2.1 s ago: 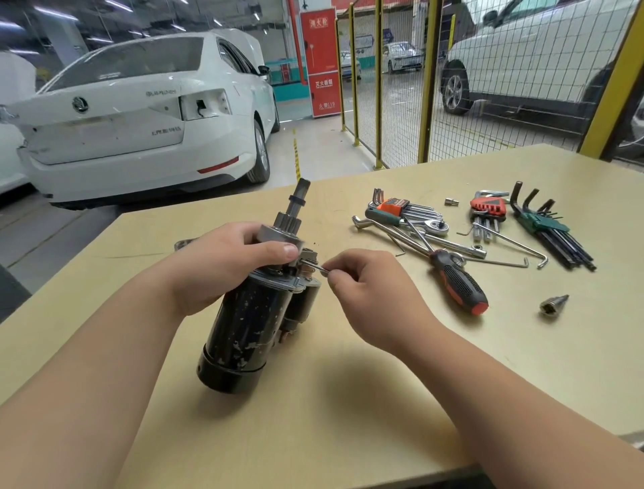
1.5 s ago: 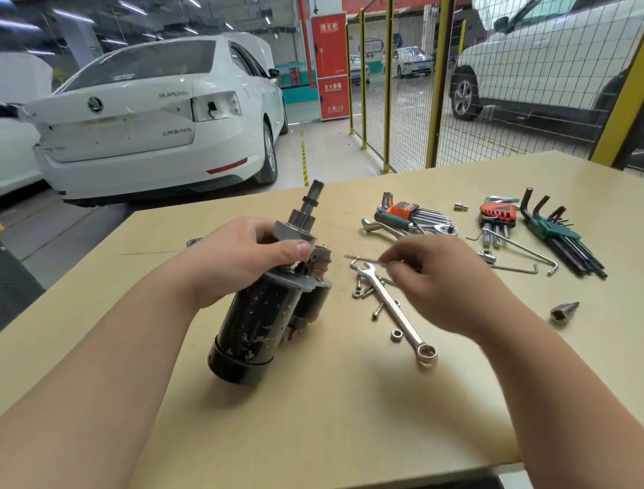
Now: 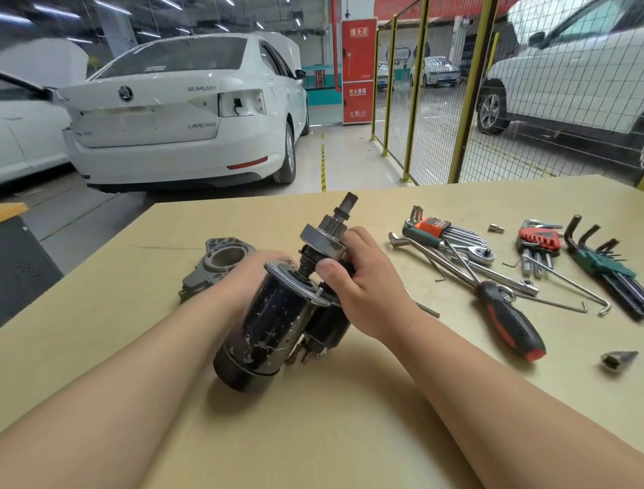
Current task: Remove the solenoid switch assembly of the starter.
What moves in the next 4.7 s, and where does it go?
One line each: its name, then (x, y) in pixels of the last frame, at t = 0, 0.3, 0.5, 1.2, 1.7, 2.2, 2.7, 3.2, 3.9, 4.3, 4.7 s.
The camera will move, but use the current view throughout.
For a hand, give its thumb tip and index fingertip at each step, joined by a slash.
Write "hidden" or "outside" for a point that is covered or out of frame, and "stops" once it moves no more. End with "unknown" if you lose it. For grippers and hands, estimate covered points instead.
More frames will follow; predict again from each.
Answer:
black starter motor with solenoid: (287, 308) (287, 305) (285, 307) (283, 294) (270, 293) (270, 297) (272, 298) (261, 297) (261, 298) (263, 292) (267, 289)
copper solenoid plunger with spring: hidden hidden hidden (344, 282) (330, 257) (330, 256) (339, 261) (388, 227) (364, 273) (353, 294) (353, 294)
black forked shift lever: hidden hidden hidden (320, 243) (297, 236) (297, 234) (304, 239) (281, 268) (288, 269) (292, 266) (310, 262)
right hand: (316, 259)/(325, 260) (319, 274)/(321, 264) (324, 273)/(322, 271) (313, 257)/(331, 255) (324, 262)/(314, 267) (325, 256)/(315, 263) (326, 272)/(343, 286) (396, 227)/(394, 252) (344, 258)/(348, 250) (321, 234)/(326, 257) (325, 273)/(354, 282)

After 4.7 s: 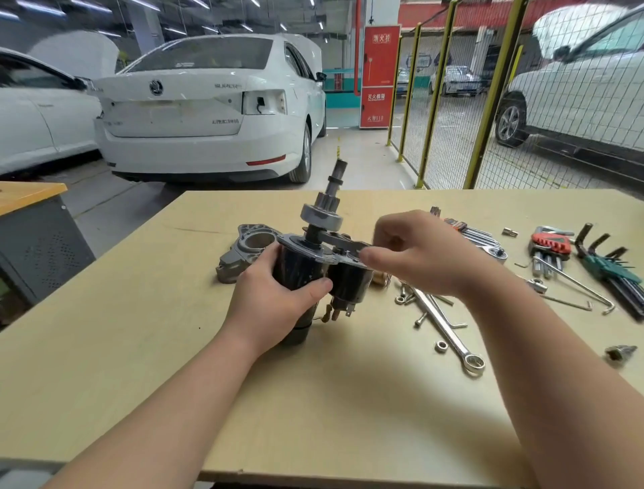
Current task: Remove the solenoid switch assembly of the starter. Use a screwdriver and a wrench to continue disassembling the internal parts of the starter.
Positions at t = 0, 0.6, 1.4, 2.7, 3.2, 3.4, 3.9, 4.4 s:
black starter motor with solenoid: (305, 264) (275, 271) (288, 289) (275, 265) (296, 279) (309, 275) (313, 288) (320, 320)
black forked shift lever: (344, 243) (361, 254) hidden hidden (359, 255) stops
red and black screwdriver: (509, 298) (509, 298) (509, 298) (509, 298) (509, 298) (509, 298) (509, 298) (463, 255)
left hand: (328, 281)/(310, 252) (280, 264)/(281, 256) (292, 260)/(317, 270) (307, 302)/(281, 249) (310, 307)/(288, 247) (320, 308)/(296, 246) (318, 324)/(301, 256) (303, 361)/(306, 287)
right hand: (359, 251)/(383, 262) (353, 228)/(362, 225) (307, 249)/(314, 282) (310, 307)/(316, 242) (386, 265)/(381, 232) (464, 242)/(459, 257) (543, 253)/(538, 263) (461, 262)/(449, 254)

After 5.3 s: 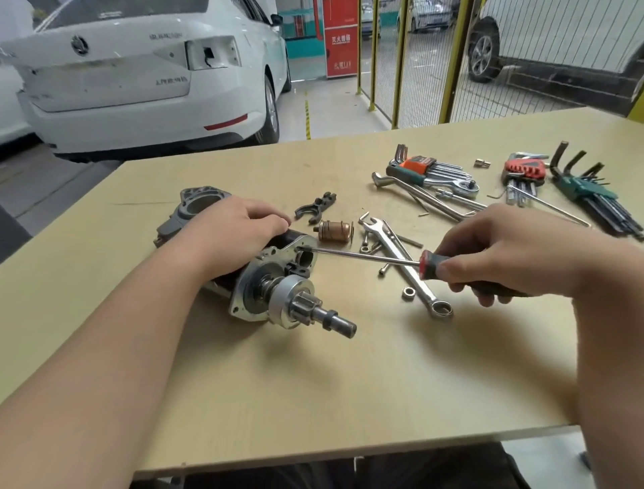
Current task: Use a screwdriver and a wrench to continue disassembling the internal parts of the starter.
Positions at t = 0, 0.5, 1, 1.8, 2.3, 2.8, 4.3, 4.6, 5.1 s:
red and black screwdriver: (433, 265) (439, 269) (435, 269) (424, 257) (408, 252) (388, 241) (405, 235) (407, 225) (401, 227)
left hand: (284, 217)/(299, 222) (278, 214)/(288, 221) (276, 213)/(287, 224) (266, 217)/(270, 234) (256, 210)/(265, 232) (249, 213)/(247, 244) stops
right hand: (431, 268)/(437, 280) (428, 267)/(430, 279) (426, 268)/(429, 282) (409, 259)/(413, 243) (400, 255)/(411, 233) (381, 252)/(387, 223) (344, 233)/(352, 223) (344, 231)/(354, 236) (337, 232)/(345, 234)

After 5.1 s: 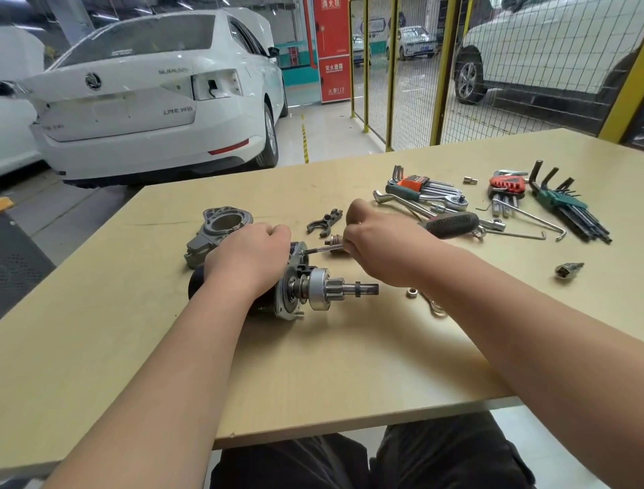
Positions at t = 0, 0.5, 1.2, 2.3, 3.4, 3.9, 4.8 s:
black starter motor with solenoid: (286, 285) (286, 285) (285, 287) (273, 265) (256, 242) (247, 247) (234, 247)
red and black screwdriver: (402, 234) (400, 225) (430, 253) (399, 236) (370, 242) (363, 294) (360, 281)
silver combination wrench: (428, 299) (428, 299) hidden (414, 265) (363, 227) stops
left hand: (274, 225)/(273, 251) (274, 225)/(273, 251) (272, 225)/(272, 251) (282, 287)/(283, 234) (242, 236)/(267, 215) (227, 245)/(260, 218) (209, 234)/(246, 223)
right hand: (347, 241)/(354, 244) (365, 219)/(367, 208) (298, 247)/(308, 255) (395, 233)/(399, 241) (368, 231)/(397, 238) (353, 292)/(387, 293) (352, 279)/(383, 288)

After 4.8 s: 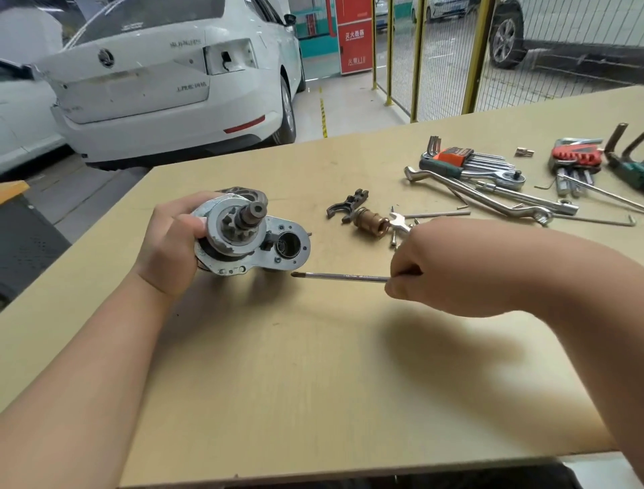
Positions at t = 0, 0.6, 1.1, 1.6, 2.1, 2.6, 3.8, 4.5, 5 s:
black starter motor with solenoid: (240, 239) (243, 229) (243, 225) (243, 226) (244, 229) (244, 218) (244, 211) stops
red and black screwdriver: (392, 279) (370, 278) (376, 265) stops
silver L-shaped hex key: hidden hidden hidden hidden (363, 156) (321, 182) (320, 180) (309, 179) (305, 178)
left hand: (209, 224)/(252, 209) (216, 199)/(232, 212) (217, 197)/(218, 220) (217, 197)/(223, 219) (218, 198)/(225, 221) (222, 177)/(207, 203) (230, 171)/(234, 196) (230, 169)/(240, 199) (230, 169)/(238, 200)
right hand: (385, 279)/(425, 292) (361, 266)/(376, 272) (423, 228)/(464, 233) (436, 225)/(451, 229) (355, 185)/(340, 174) (302, 198)/(295, 205) (303, 178)/(296, 209) (296, 155)/(304, 141) (324, 126)/(302, 129)

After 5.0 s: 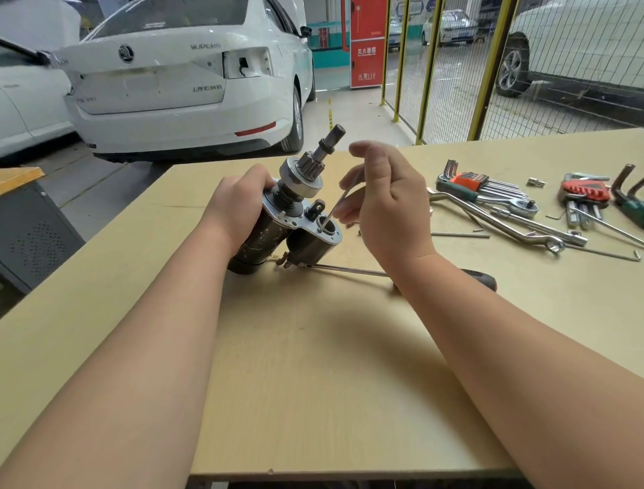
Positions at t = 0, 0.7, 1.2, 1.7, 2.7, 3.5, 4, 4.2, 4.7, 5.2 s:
black starter motor with solenoid: (280, 215) (278, 217) (282, 219) (285, 221) (292, 231) stops
silver L-shaped hex key: (345, 194) (347, 200) (356, 196) (356, 199) (364, 204) (366, 205) (370, 206) (366, 209) (366, 208) (361, 217)
left hand: (270, 178)/(275, 208) (269, 180)/(273, 211) (274, 175)/(283, 200) (291, 178)/(292, 200) (297, 185)/(297, 201) stops
right hand: (368, 148)/(348, 149) (373, 150)/(363, 171) (383, 150)/(365, 160) (383, 154)/(366, 160) (375, 178)/(383, 165) (390, 155)/(389, 170) (398, 187)/(397, 181) (394, 186)/(384, 177) (390, 173)/(386, 177) (393, 156)/(375, 169)

